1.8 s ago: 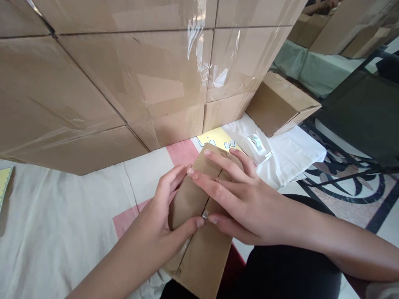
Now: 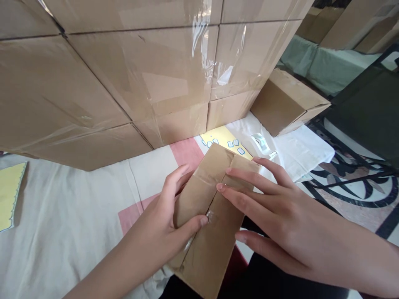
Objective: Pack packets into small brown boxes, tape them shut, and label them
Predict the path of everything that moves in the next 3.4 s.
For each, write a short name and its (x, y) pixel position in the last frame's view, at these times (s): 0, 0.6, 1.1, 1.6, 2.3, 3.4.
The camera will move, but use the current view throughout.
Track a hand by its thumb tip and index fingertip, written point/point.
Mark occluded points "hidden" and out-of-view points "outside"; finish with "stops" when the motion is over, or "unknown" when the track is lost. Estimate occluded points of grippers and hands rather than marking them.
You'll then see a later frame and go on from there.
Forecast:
left hand: (206, 210)/(190, 165) (206, 212)/(198, 174) (203, 213)/(196, 174) (205, 209)/(195, 172) (207, 212)/(198, 176) (198, 194)/(197, 169)
right hand: (240, 232)/(215, 199) (254, 247)/(227, 206) (281, 258)/(248, 216) (224, 222)/(206, 186) (233, 244)/(226, 201) (254, 256)/(217, 200)

